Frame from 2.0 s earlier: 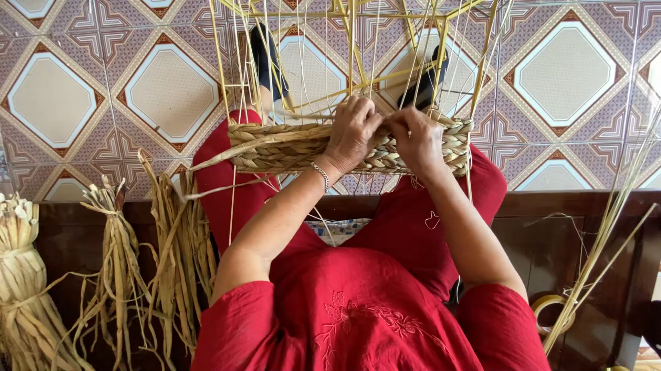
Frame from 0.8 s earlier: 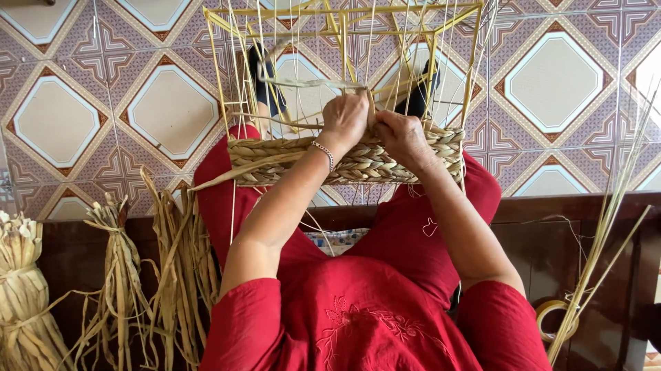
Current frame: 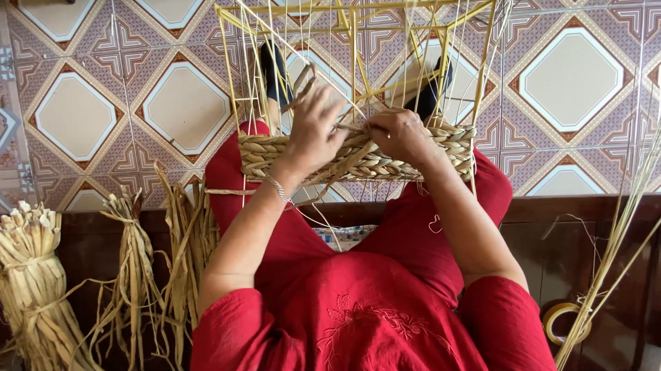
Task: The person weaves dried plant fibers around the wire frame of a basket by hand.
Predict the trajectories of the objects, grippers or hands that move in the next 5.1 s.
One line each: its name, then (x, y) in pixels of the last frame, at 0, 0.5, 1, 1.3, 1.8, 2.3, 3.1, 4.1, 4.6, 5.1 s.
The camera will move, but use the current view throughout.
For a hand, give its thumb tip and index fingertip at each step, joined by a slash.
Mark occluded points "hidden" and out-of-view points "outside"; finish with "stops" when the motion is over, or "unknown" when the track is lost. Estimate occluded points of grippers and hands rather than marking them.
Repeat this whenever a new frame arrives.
left hand: (348, 123)/(343, 101) (292, 151)/(292, 151) (321, 168)/(324, 163) (321, 126)/(321, 116) (342, 133)/(350, 128) (356, 120)/(355, 106) (290, 133)/(303, 148) (331, 139)/(335, 129) (331, 116)/(331, 116) (303, 134)/(315, 109)
right hand: (373, 127)/(369, 127) (375, 112)/(373, 119) (365, 127)/(359, 123) (364, 127)/(365, 128) (372, 118)/(368, 110) (363, 136)/(361, 140) (360, 129)/(363, 119) (353, 126)/(351, 120) (352, 124)/(351, 120) (351, 134)/(349, 124)

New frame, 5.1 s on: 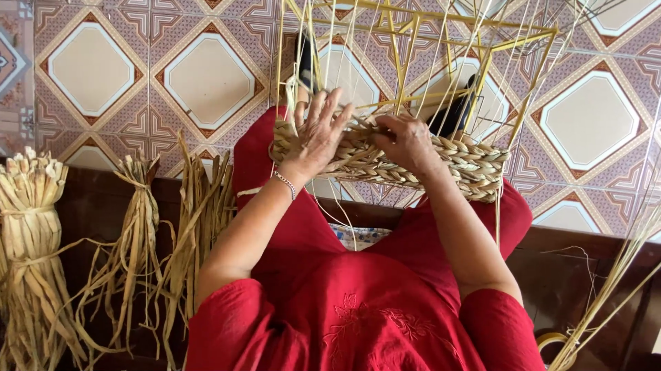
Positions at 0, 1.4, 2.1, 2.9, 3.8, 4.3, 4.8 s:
yellow wire basket frame with woven band: (395, 124) (392, 129) (390, 135) (401, 135) (407, 133) stops
dried plant fiber strand: hidden (201, 210) (288, 125) (298, 129) (313, 112) (308, 140) (300, 142)
left hand: (330, 127)/(348, 105) (220, 185)/(222, 186) (374, 137)/(374, 135) (341, 165)/(338, 162) (339, 120)/(352, 132) (336, 139)/(339, 123) (330, 161)/(329, 158)
right hand: (377, 136)/(377, 126) (389, 134)/(389, 128) (389, 148)/(391, 145) (379, 133)/(372, 127) (382, 131)/(379, 128) (376, 136)/(373, 137) (374, 126)/(370, 125)

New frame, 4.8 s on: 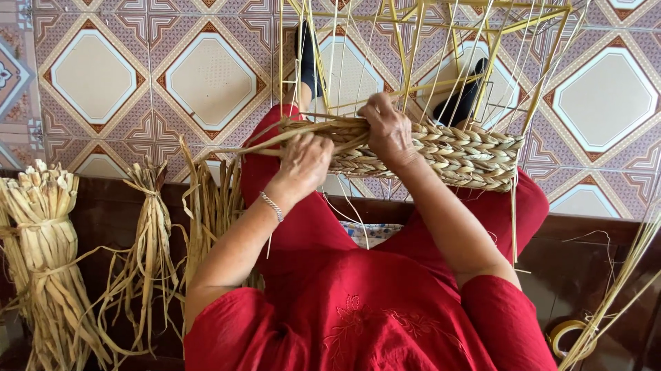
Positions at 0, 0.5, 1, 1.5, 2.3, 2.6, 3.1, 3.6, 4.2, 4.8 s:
dried plant fiber strand: (294, 131) (291, 89) (296, 96) hidden hidden hidden hidden hidden hidden hidden
left hand: (326, 149)/(324, 146) (353, 120)/(354, 113) (345, 82)/(347, 80) (341, 129)/(340, 89) (294, 147)/(306, 130) (292, 150)/(300, 138) (283, 152)/(284, 138) (301, 115)/(307, 110) (337, 100)/(341, 99) (310, 127)/(313, 121)
right hand: (369, 111)/(365, 110) (369, 118)/(368, 113) (371, 115)/(371, 112) (364, 123)/(359, 122) (348, 113)/(344, 105) (382, 85)/(376, 91) (381, 95)/(388, 90) (354, 131)/(348, 123) (361, 119)/(361, 118) (347, 122)/(350, 122)

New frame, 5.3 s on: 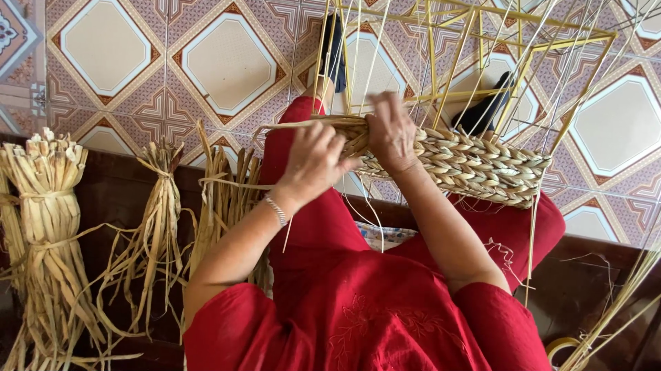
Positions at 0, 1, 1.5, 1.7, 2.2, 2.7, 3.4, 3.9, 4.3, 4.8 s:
yellow wire basket frame with woven band: (442, 126) (442, 124) (442, 126) (443, 125) (445, 126) (440, 126) (437, 125) (412, 133) (407, 131) (409, 127)
dried plant fiber strand: hidden hidden hidden hidden hidden hidden hidden hidden (204, 214) (200, 199)
left hand: (354, 159)/(338, 137) (356, 94)/(356, 100) (343, 122)/(346, 96) (330, 120)/(333, 119) (326, 139)/(326, 130) (337, 119)/(344, 113) (339, 130)/(335, 111) (278, 115)/(276, 116) (209, 175)/(208, 176) (208, 151)/(210, 158)
right hand: (369, 108)/(370, 97) (373, 118)/(372, 115) (363, 124)/(361, 119) (363, 112)/(364, 114) (357, 115)/(350, 112) (359, 115)/(358, 112) (351, 118)/(347, 113) (346, 115)/(345, 116) (347, 121)/(349, 119) (350, 123)/(349, 116)

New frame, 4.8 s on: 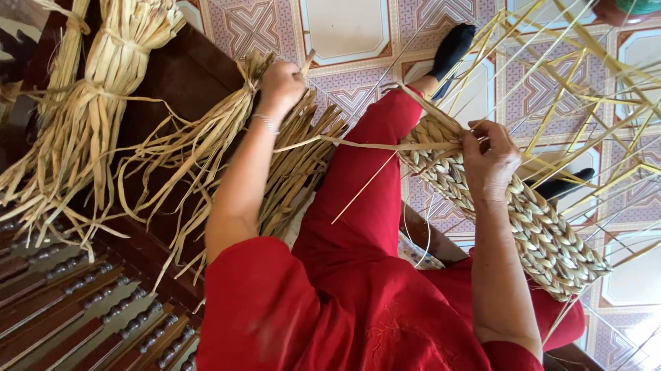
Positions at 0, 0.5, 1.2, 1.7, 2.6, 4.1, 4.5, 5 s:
yellow wire basket frame with woven band: (527, 170) (535, 178) (537, 188) (541, 184) (549, 189) (539, 181) (538, 180) (533, 186)
dried plant fiber strand: (268, 118) (319, 130) (356, 120) (355, 119) (395, 148) (370, 74) (395, 5) (372, 101)
left hand: (303, 78)/(300, 85) (428, 117)/(423, 118) (454, 142)/(445, 131) (426, 111)/(441, 107) (433, 105)/(451, 119) (418, 71)/(415, 72) (433, 126)/(427, 123) (443, 105)/(452, 97)
right hand: (468, 133)/(473, 126) (474, 141)/(473, 139) (477, 130)/(489, 124) (465, 136)/(466, 123) (469, 122)/(469, 118) (447, 125)/(447, 115) (464, 112)/(471, 99) (437, 118)/(440, 122)

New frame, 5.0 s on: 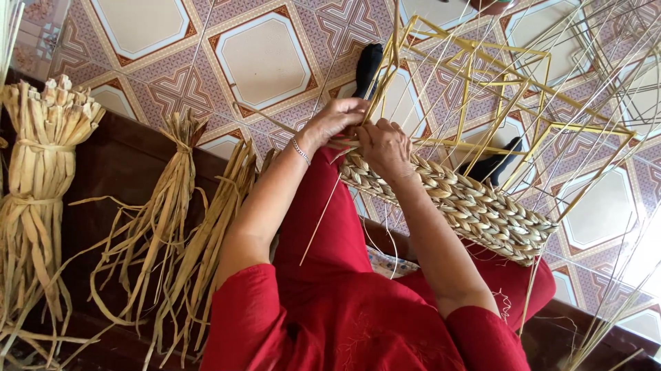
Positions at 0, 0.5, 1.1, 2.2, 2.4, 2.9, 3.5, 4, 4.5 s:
yellow wire basket frame with woven band: (463, 165) (460, 159) (456, 150) (454, 139) (466, 142) (453, 142) (425, 106) (402, 99) (418, 142)
dried plant fiber strand: (299, 132) (295, 133) (315, 75) (318, 80) (321, 94) hidden hidden hidden hidden
bundle of thin pale sticks: (601, 332) (601, 332) (601, 332) (601, 332) (601, 332) (601, 332) (568, 315) (526, 273) (560, 343)
left hand: (363, 117)/(369, 108) (327, 93)/(330, 91) (295, 93)/(295, 96) (338, 105)/(331, 95) (346, 112)/(336, 108) (346, 117)/(337, 117) (359, 115)/(349, 110) (331, 115)/(318, 113) (318, 80)/(327, 88)
right hand: (361, 131)/(365, 133) (407, 139)/(401, 130) (518, 177)/(517, 169) (522, 200)/(538, 195) (526, 192)/(541, 188) (531, 193)/(553, 191) (522, 339)/(549, 352) (467, 333)/(469, 337) (515, 331)/(515, 330)

